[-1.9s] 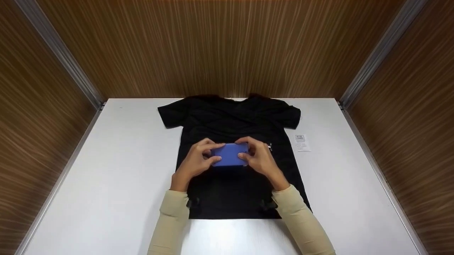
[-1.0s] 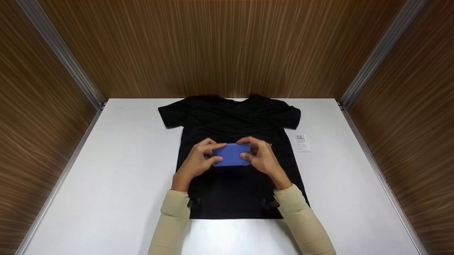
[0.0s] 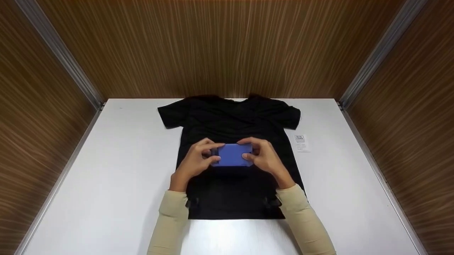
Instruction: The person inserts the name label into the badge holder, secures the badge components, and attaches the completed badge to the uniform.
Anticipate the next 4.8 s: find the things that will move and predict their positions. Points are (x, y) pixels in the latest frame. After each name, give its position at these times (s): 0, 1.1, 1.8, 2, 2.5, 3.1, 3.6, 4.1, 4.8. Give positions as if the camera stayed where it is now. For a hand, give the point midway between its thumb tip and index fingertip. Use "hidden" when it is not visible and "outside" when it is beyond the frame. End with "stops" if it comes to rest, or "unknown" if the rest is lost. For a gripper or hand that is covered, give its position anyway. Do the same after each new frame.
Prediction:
blue badge holder frame with clear window: (228, 155) (226, 155) (225, 154) (224, 154) (222, 153) (217, 152) (212, 149) stops
blue badge holder back cover: (236, 155) (237, 154) (238, 154) (239, 153) (240, 153) (246, 151) (257, 149) (256, 157) (255, 160)
left hand: (227, 150) (226, 149) (224, 148) (223, 148) (221, 147) (215, 146) (209, 144) stops
right hand: (245, 148) (245, 148) (246, 147) (247, 147) (248, 147) (256, 145) (265, 144) (262, 151) (262, 155)

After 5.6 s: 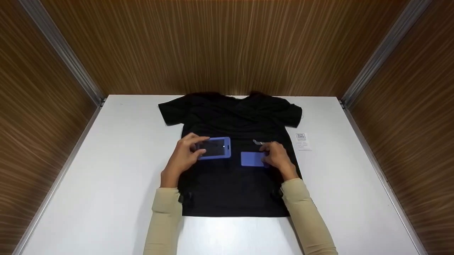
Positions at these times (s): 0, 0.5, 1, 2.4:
right hand: (266, 153) (269, 148) (289, 136) (302, 137)

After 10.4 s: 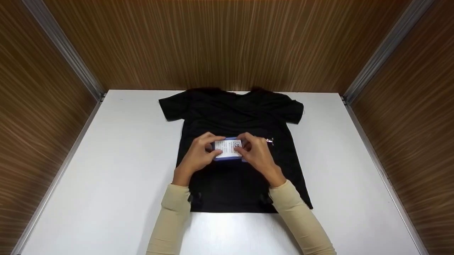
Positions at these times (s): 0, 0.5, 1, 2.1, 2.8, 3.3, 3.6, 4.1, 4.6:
blue badge holder back cover: (245, 161) (245, 161) (245, 161) (245, 161) (257, 155) (257, 154) (257, 154) (256, 152) (257, 140)
white printed name label: (228, 148) (225, 146) (222, 146) stops
left hand: (228, 143) (224, 142) (222, 140) stops
right hand: (240, 143) (245, 140) (255, 142) (265, 151) (266, 154) (265, 154) (268, 151) (266, 150) (268, 136)

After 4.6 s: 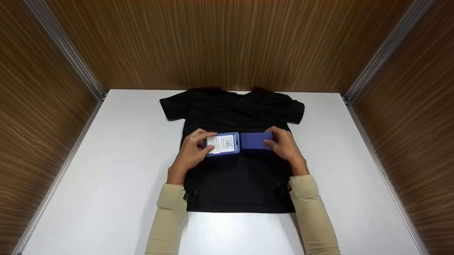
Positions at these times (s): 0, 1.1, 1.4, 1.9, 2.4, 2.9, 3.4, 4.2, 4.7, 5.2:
blue badge holder back cover: (257, 140) (250, 139) stops
right hand: (268, 136) (262, 133) (259, 135) stops

